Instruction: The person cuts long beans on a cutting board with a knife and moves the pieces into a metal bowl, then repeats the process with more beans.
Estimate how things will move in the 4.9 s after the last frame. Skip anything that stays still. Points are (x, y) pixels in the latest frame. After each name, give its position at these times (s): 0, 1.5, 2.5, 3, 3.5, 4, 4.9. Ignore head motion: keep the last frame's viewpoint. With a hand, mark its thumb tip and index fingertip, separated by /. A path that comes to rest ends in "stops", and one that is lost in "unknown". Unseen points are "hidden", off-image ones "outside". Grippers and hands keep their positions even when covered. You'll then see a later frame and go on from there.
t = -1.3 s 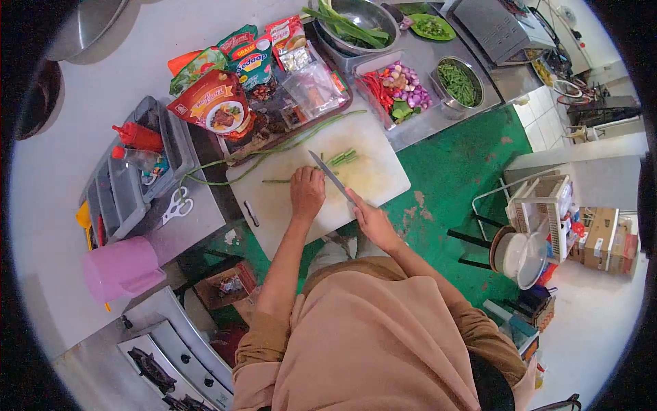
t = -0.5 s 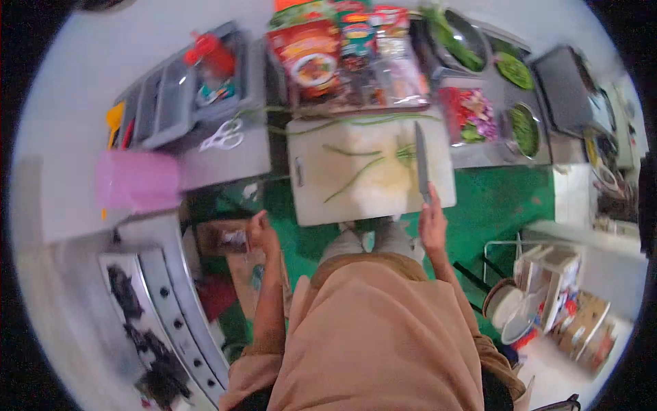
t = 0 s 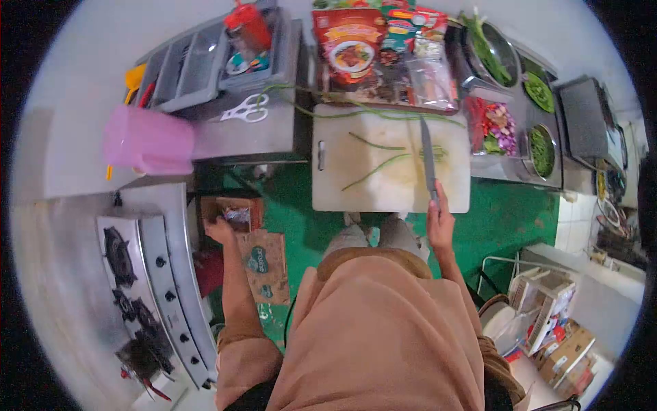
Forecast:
grey kitchen knife: (430, 171) (414, 177) (407, 175) (423, 172) (412, 177) (414, 173) (400, 180)
shorter pair of long beans: (378, 159) (378, 154) (378, 155) (395, 158) (392, 161) (396, 160) (390, 162)
left hand: (218, 216)/(212, 217) (398, 160)/(400, 150) (391, 160)/(392, 153) (410, 160)/(410, 147) (397, 166)/(397, 156) (399, 165)/(398, 158) (386, 169)/(384, 163)
right hand: (434, 202)/(440, 181) (418, 215)/(423, 194) (410, 212)/(416, 190) (423, 211)/(429, 190) (416, 215)/(421, 191) (419, 208)/(425, 185) (406, 213)/(410, 191)

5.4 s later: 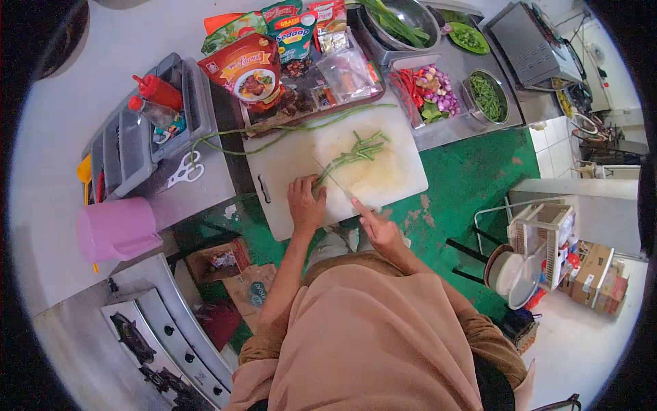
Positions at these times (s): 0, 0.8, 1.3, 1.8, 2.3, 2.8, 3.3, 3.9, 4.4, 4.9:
grey kitchen knife: (341, 188) (340, 184) (346, 183) (350, 180) (353, 172) (349, 174) (349, 183) (340, 194) (338, 193) (331, 196)
left hand: (325, 189)/(317, 178) (320, 184)/(316, 181) (316, 174)/(313, 174) (312, 170)/(309, 166) (237, 243)/(237, 243) (248, 255)/(245, 254) (320, 189)/(312, 178) (318, 186)/(315, 186) (313, 191)/(305, 185) (312, 189)/(308, 187)
right hand: (363, 221)/(358, 199) (359, 212)/(355, 189) (367, 215)/(363, 194) (370, 213)/(367, 192) (371, 203)/(367, 184) (369, 204)/(364, 182) (370, 215)/(365, 194) (362, 223)/(353, 204) (361, 221)/(354, 201) (355, 223)/(343, 205)

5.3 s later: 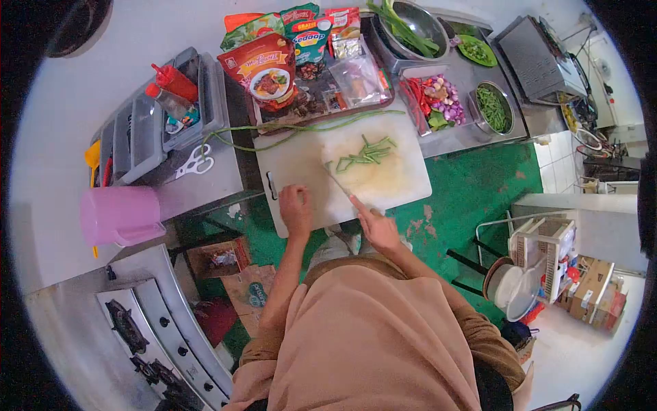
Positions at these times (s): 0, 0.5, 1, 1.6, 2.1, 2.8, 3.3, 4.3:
grey kitchen knife: (344, 191) (365, 175) (348, 190) (345, 182) stops
cut long bean pieces: (370, 152) (370, 152) (370, 152) (366, 152) (352, 155) (355, 156) (352, 146) (359, 151)
left hand: (306, 192)/(302, 191) (245, 260)/(243, 259) (201, 270)/(192, 278) (323, 191)/(316, 177) (329, 188)/(319, 168) stops
right hand: (361, 218)/(354, 196) (379, 209)/(375, 187) (370, 220)/(369, 198) (377, 172)/(379, 149) (356, 169)/(341, 149) (356, 155)/(356, 147) (367, 112)/(370, 113) (454, 107)/(447, 100)

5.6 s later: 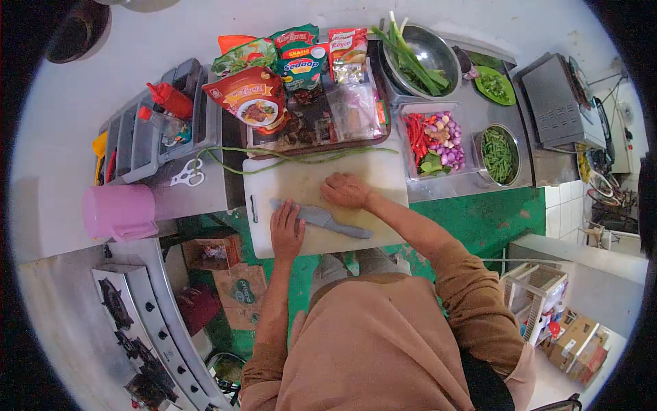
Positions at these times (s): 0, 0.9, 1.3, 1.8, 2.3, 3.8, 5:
pair of whole long beans: (287, 158) (287, 158) (287, 158) (287, 158) (287, 158) (283, 178) (281, 184)
cut long bean pieces: (335, 191) (496, 144) hidden hidden hidden hidden hidden
left hand: (301, 220)/(296, 206) (302, 220)/(297, 207) (303, 220)/(297, 207) (301, 219)/(297, 206) (302, 220)/(297, 206) (283, 187)/(281, 180) (278, 190)/(280, 177)
right hand: (327, 196)/(328, 189) (508, 137)/(505, 142) (518, 139)/(518, 138) (362, 165)/(361, 158) (497, 160)/(501, 152) (366, 167)/(363, 158) (355, 208)/(354, 197)

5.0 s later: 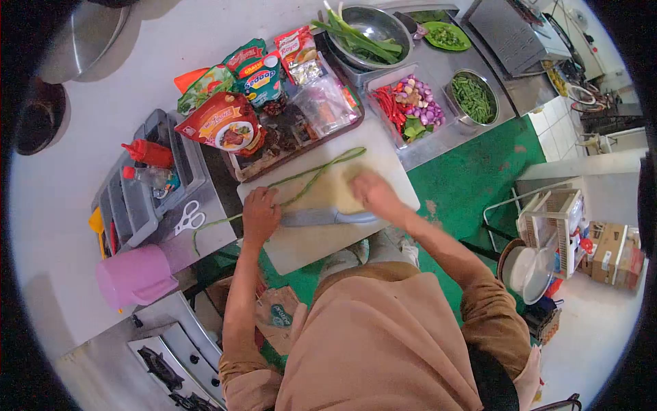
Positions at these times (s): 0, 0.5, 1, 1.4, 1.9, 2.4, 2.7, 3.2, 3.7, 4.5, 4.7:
grey kitchen knife: (326, 217) (366, 226) (389, 184) (378, 184) (379, 185) (380, 184) (373, 200) (365, 191) stops
pair of whole long beans: (279, 197) (287, 189) (290, 204) (292, 205) (294, 203) (293, 206) (275, 208) (278, 209) stops
left hand: (278, 203)/(275, 190) (317, 158)/(316, 147) (340, 172)/(343, 163) (345, 172)/(345, 166) (348, 170)/(352, 162) (344, 168)/(347, 159) (325, 160)/(326, 153) (327, 165)/(325, 154) (347, 189)/(345, 175) (308, 198)/(318, 188) (275, 233)/(284, 226)
right hand: (356, 194)/(351, 184) (394, 241)/(392, 226) (397, 213)/(401, 192) (389, 219)/(391, 194) (389, 219)/(391, 193) (392, 217)/(394, 195) (394, 223)/(389, 204) (371, 169)/(363, 157) (369, 177)/(360, 173) (326, 213)/(318, 209) (300, 254)/(286, 252)

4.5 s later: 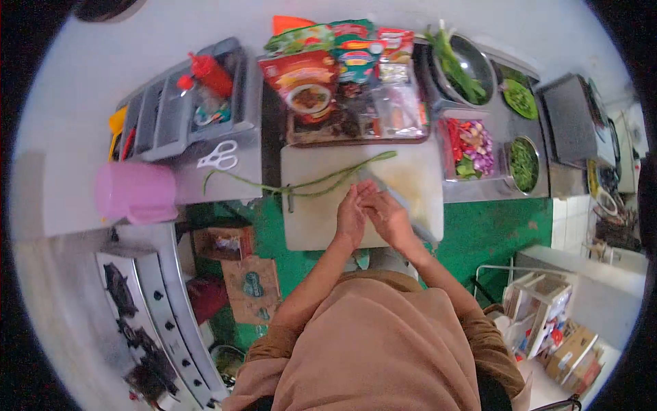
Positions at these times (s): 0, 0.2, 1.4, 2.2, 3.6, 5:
grey kitchen knife: (398, 200) (398, 200) (395, 203) (411, 204) (395, 200) (384, 220)
left hand: (356, 188)/(367, 183) (306, 208)/(318, 204) (334, 185)/(332, 178) (374, 182)/(377, 175) (367, 182)/(367, 176) (363, 190)/(364, 186)
right hand: (369, 210)/(364, 203) (328, 238)/(315, 231) (411, 236)/(419, 220) (414, 235)/(423, 217) (400, 234)/(406, 212) (394, 260)/(395, 236)

